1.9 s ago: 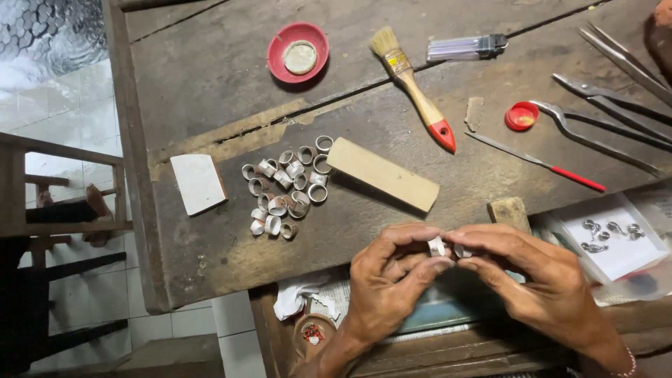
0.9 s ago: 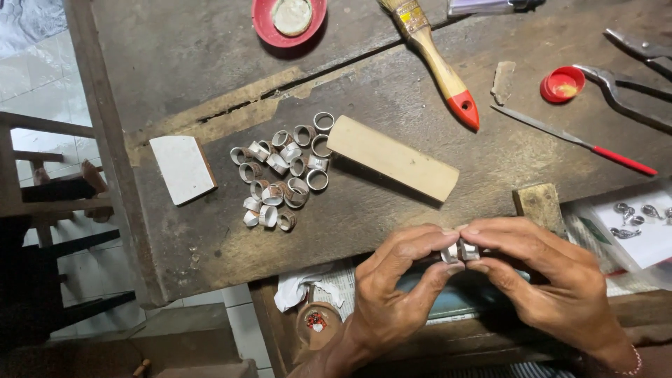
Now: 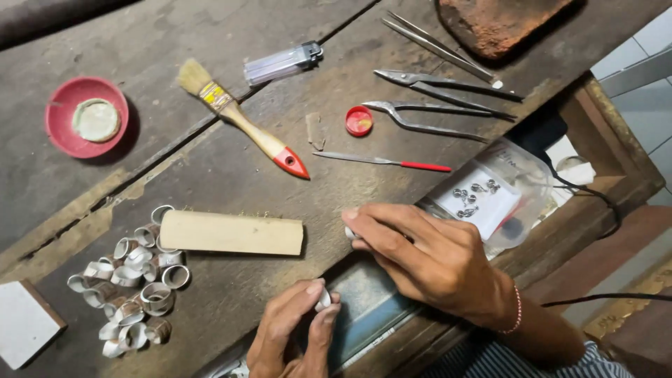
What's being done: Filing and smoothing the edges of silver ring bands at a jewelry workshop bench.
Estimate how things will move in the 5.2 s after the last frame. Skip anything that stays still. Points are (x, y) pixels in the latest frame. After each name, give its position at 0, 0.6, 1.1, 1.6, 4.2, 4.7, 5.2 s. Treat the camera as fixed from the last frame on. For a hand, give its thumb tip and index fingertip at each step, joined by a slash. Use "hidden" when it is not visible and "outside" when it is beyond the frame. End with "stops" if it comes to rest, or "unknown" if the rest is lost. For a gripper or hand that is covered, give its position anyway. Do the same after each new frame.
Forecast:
wide silver ring band: (322, 299) (338, 299) (313, 306) (248, 289) (240, 296) stops
wide silver ring band: (351, 231) (330, 207) (335, 211) stops
white square tray: (475, 200) (475, 200) (475, 200) (475, 200) (475, 200) (475, 200) (492, 230)
small zip bag marked M/M: hidden hidden hidden hidden (415, 314) (426, 328) (408, 321)
small ornate silver charms: (467, 212) (467, 212) (467, 212) (467, 212) (467, 212) (467, 212) (482, 252)
left hand: (331, 304)/(316, 289) (343, 307)/(334, 294) (322, 312)/(302, 297) (260, 283)/(237, 280) (403, 318)/(416, 325) (423, 336)/(421, 325) (401, 320)/(409, 300)
right hand: (359, 240)/(347, 217) (344, 221)/(336, 189) (492, 183)/(491, 170) (517, 157)/(545, 147) unknown

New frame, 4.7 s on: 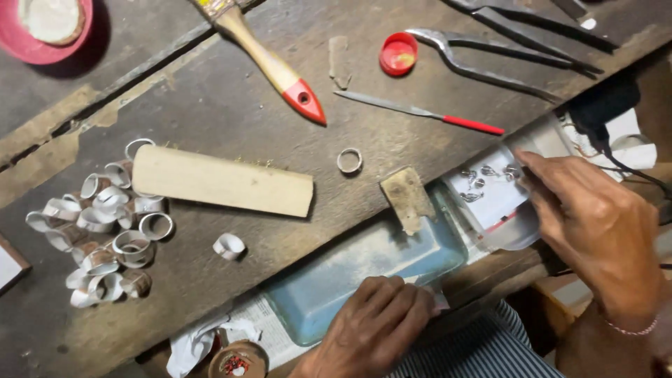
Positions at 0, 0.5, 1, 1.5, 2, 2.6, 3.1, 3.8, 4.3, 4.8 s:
white square tray: (489, 187) (521, 203) (444, 278) (434, 287) stops
small zip bag marked M/M: (436, 301) (417, 291) (393, 265) (387, 268) (382, 267) stops
small zip bag marked 010: hidden hidden hidden hidden hidden hidden hidden (532, 183) (531, 195) (549, 204)
small ornate silver charms: (471, 196) (495, 227) (427, 302) (414, 308) stops
left hand: (432, 309)/(430, 297) (409, 289)/(420, 270) (389, 277)/(402, 260) (400, 279)/(405, 263) (396, 277)/(402, 260) (396, 277)/(401, 261) (395, 279)/(401, 261) (395, 277)/(400, 263) stops
right hand: (525, 185)/(517, 156) (587, 194)/(570, 177) (503, 267)/(489, 245) (508, 221)/(511, 159) (542, 173)/(533, 154) (545, 168)/(542, 164) (508, 185)/(518, 148) (550, 187)/(548, 177) (561, 199)/(554, 193) (567, 201)/(566, 205)

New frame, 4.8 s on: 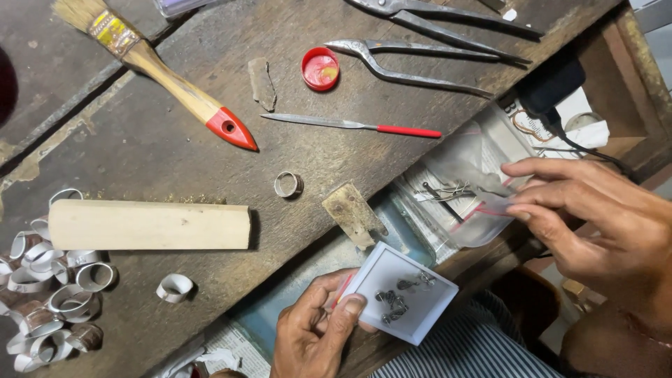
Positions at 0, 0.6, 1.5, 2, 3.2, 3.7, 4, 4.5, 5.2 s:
small zip bag marked 010: (498, 204) (485, 191) (457, 179) (463, 168) (488, 184) (484, 172) (439, 166) (431, 172) (431, 172)
right hand: (514, 200)/(514, 203) (503, 185)/(500, 156) (447, 201)/(450, 186) (475, 158)/(489, 171) (522, 175)/(515, 183) (515, 157)/(517, 146) (480, 205)/(453, 196) (440, 178)/(465, 141) (540, 157)/(522, 143)

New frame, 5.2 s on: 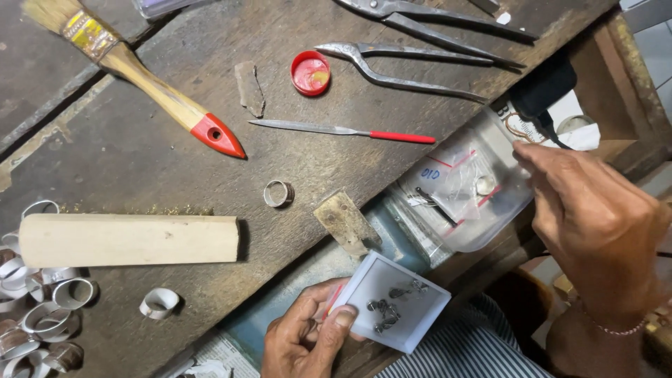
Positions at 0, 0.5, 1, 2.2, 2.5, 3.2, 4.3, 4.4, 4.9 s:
white square tray: (393, 302) (394, 302) (395, 303) (396, 305) (395, 305) (405, 311) (433, 265) (466, 228) (482, 165)
small zip bag marked M/M: (332, 299) (334, 300) (335, 300) (338, 303) (337, 303) hidden (342, 314) (333, 312) (322, 322)
small zip bag with red seal and blue writing: hidden hidden hidden (502, 171) (511, 173) (520, 238) (481, 273) (512, 242) (518, 186)
small ornate silver charms: (386, 319) (387, 319) (387, 319) (388, 321) (388, 322) (398, 331) (429, 289) (458, 255) (464, 183)
left hand: (347, 310)/(355, 284) (347, 311)/(356, 286) (348, 311)/(355, 287) (352, 314)/(358, 289) (350, 313)/(356, 289) (347, 316)/(361, 295) (321, 308)/(347, 284) (302, 305)/(343, 283) (299, 320)/(338, 292)
right hand: (535, 160)/(517, 147) (484, 184)/(460, 156) (479, 190)/(467, 144) (536, 165)/(536, 158) (549, 162)/(546, 154) (528, 202)/(506, 198) (469, 240)/(457, 232) (502, 206)/(491, 198) (508, 137)/(511, 164)

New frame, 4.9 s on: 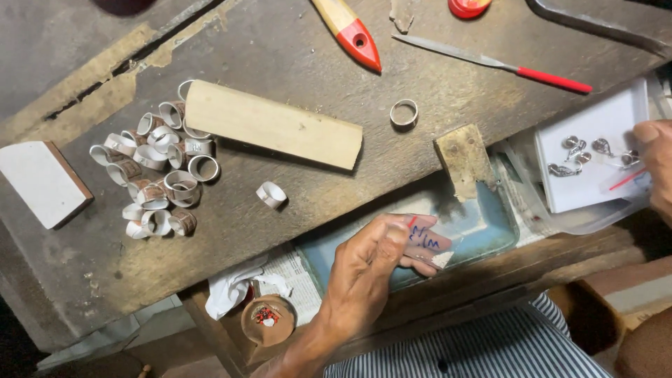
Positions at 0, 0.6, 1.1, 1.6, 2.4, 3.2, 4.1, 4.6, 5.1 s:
white square tray: (593, 152) (567, 160) stops
small zip bag marked M/M: (425, 242) (442, 247) (475, 259) (646, 123) (637, 122) stops
small zip bag with red seal and blue writing: (633, 183) (637, 196) (527, 293) (499, 279) (456, 259) (444, 222) (433, 217) (431, 218) (417, 230)
small ornate silver charms: (564, 169) (547, 175) stops
left hand: (399, 237)/(432, 227) (439, 248)/(451, 228) (467, 267)/(472, 237) (470, 258)/(471, 242) (443, 256)/(448, 248) (425, 253)/(435, 233) (412, 249)/(425, 231) (412, 248)/(416, 239) (412, 253)/(407, 255)
right hand: (639, 125)/(631, 157) (654, 150)/(640, 141) (505, 271)/(505, 265) outside (480, 230)/(470, 223) (472, 241)/(465, 229) (436, 242)/(442, 235) (426, 254)/(439, 236) (434, 245)/(433, 242)

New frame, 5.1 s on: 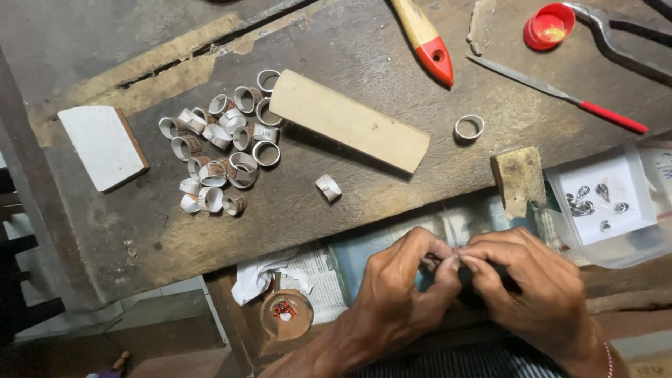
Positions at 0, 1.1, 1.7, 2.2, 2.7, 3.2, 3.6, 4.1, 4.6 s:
small zip bag with red seal and blue writing: (457, 239) (489, 235) (497, 263) (497, 257) (499, 254) (505, 256) (492, 257) (486, 260) (496, 258)
small ornate silver charms: (581, 207) (581, 207) (581, 207) (581, 209) (581, 211) (581, 212) (553, 267) (498, 265) (498, 260)
left hand: (452, 260)/(447, 261) (495, 280)/(490, 248) (497, 268)/(501, 239) (500, 262)/(501, 233) (502, 262)/(502, 233) (503, 267)/(510, 236) (498, 266)/(498, 234) (493, 266)/(493, 230) (502, 270)/(498, 231)
right hand: (471, 256)/(470, 253) (523, 263)/(492, 247) (578, 263)/(553, 245) (598, 235)/(589, 189) (596, 221)/(582, 200) (598, 232)/(598, 206) (584, 272)/(566, 263) (532, 274)/(510, 263) (532, 269)/(513, 251)

